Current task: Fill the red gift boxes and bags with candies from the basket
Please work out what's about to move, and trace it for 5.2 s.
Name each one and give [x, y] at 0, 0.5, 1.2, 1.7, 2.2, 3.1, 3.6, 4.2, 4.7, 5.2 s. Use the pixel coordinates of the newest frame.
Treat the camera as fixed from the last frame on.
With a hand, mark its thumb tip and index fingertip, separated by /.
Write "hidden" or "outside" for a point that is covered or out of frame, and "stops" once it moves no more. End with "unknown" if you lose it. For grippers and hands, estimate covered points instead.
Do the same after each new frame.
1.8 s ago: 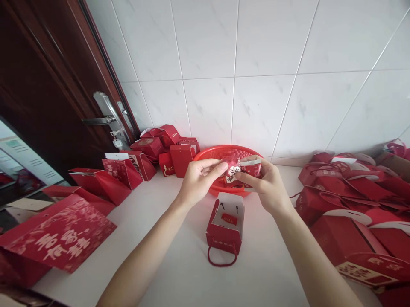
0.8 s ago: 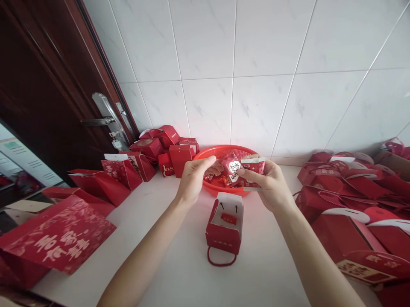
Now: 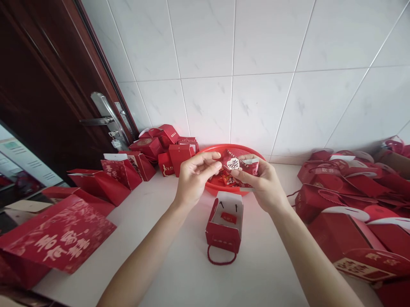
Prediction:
red candy with round white label: [232, 164] [234, 169] [234, 179] [225, 207] [227, 220] hidden hidden hidden hidden hidden
red snack packet with pale ends: [250, 168] [249, 169] [254, 168] [238, 189] [245, 185] [222, 204] [229, 209] [231, 188] [230, 175] [231, 177]
left hand: [221, 163]/[220, 157] [223, 168]/[223, 163] [223, 183]/[222, 188] [207, 208]/[212, 204] [207, 207]/[211, 205] [211, 238]/[213, 218] [210, 240]/[225, 209] [226, 220]/[235, 187] [236, 189]/[235, 171] [238, 196]/[238, 172]
right hand: [233, 169]/[236, 163] [233, 176]/[238, 168] [238, 175]/[243, 170] [230, 200]/[227, 199] [235, 173]/[236, 175] [225, 199]/[227, 199] [234, 205]/[230, 205] [248, 183]/[246, 184] [241, 170]/[239, 162] [242, 180]/[241, 178]

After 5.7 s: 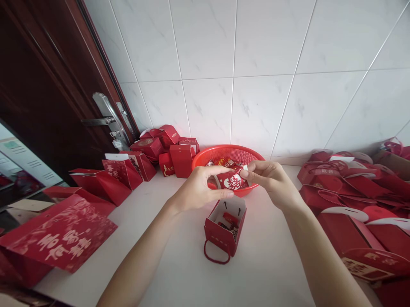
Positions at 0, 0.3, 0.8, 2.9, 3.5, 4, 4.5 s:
red snack packet with pale ends: [233, 180] [233, 177] [235, 181] [220, 223] [220, 223] hidden hidden
left hand: [238, 194]/[236, 171] [238, 193]/[235, 165] [239, 190]/[236, 166] [213, 229]/[221, 210] [206, 222]/[215, 212] [203, 222]/[210, 218] [218, 241]/[214, 224]
right hand: [240, 172]/[247, 182] [239, 170]/[246, 179] [238, 167]/[244, 180] [240, 201]/[234, 206] [242, 218]/[251, 218] [233, 221]/[244, 214] [234, 221]/[237, 209]

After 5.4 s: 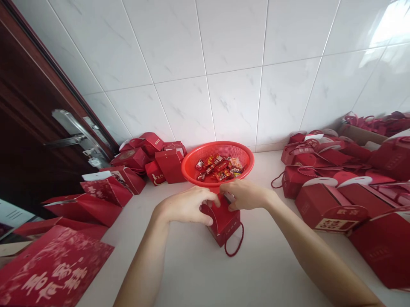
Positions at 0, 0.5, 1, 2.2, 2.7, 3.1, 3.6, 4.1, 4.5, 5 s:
red gift box with red cord handles: [222, 221] [221, 221] [223, 217] [225, 221] [227, 219] [228, 219] [227, 219] [227, 220] [227, 220] [236, 215]
left hand: [212, 225]/[218, 211] [218, 222]/[219, 214] [222, 216]/[215, 203] [224, 207]/[218, 204] [226, 210]/[220, 207] [226, 210]/[220, 205] [225, 208]/[218, 207] [225, 207]/[216, 207] [222, 197]/[214, 191] [221, 177]/[224, 165]
right hand: [232, 209]/[227, 203] [229, 207]/[218, 195] [231, 207]/[225, 202] [230, 216]/[226, 204] [236, 209]/[236, 196] [236, 211]/[236, 199] [236, 211]/[236, 199] [242, 206]/[239, 192] [247, 189]/[246, 182] [226, 183]/[227, 182]

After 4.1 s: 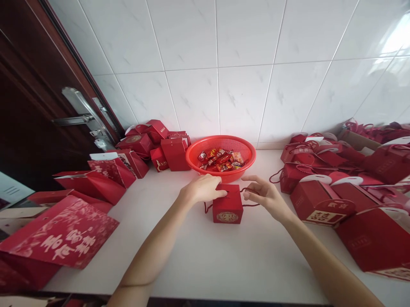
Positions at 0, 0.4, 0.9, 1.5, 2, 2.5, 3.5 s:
red gift box with red cord handles: [227, 205] [228, 204] [237, 197] [238, 196] [239, 199] [238, 202] [236, 202]
left hand: [226, 194]/[217, 194] [225, 184]/[216, 179] [227, 163]/[229, 155] [236, 179]/[233, 161] [236, 191]/[230, 190] [233, 195]/[227, 195] [232, 199]/[234, 197]
right hand: [243, 192]/[240, 181] [249, 176]/[248, 171] [232, 168]/[231, 169] [233, 164]/[234, 159] [232, 173]/[232, 168] [231, 183]/[230, 175] [228, 182]/[229, 177]

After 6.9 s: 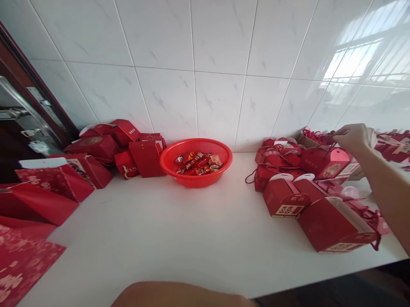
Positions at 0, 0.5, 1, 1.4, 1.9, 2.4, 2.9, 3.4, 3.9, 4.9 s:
red gift box with gold cord handles: [127, 164] [127, 164] [127, 164] [127, 164] [124, 168] [112, 183] [125, 211] [194, 217] [197, 218] [207, 228]
right hand: [333, 136]/[332, 138] [287, 132]/[291, 131] [198, 201]/[199, 203] [201, 225]/[202, 229] [200, 227]/[203, 230] [200, 226]/[202, 230] [200, 226]/[202, 229] [204, 207]/[214, 211] [216, 192]/[218, 204] [224, 191]/[218, 198]

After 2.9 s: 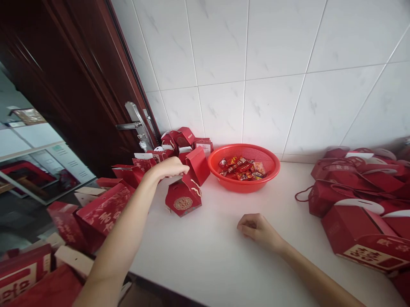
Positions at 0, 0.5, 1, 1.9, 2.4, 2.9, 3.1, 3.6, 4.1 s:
red gift box with gold cord handles: [183, 196] [234, 218] [237, 220] [246, 233] [242, 234] [238, 230] [238, 230] [236, 229] [235, 230]
left hand: [186, 173]/[180, 175] [247, 198]/[244, 209] [235, 197]/[234, 194] [234, 200]/[248, 199] [231, 206]/[246, 207] [235, 202]/[244, 200] [239, 210]/[240, 198] [236, 207]/[239, 199] [215, 240]/[237, 197]
right hand: [238, 229]/[240, 233] [245, 211]/[255, 218] [258, 199]/[259, 213] [267, 200]/[259, 206] [247, 215]/[246, 216] [255, 222]/[253, 214] [257, 239]/[247, 212] [254, 240]/[245, 211] [254, 240]/[245, 213]

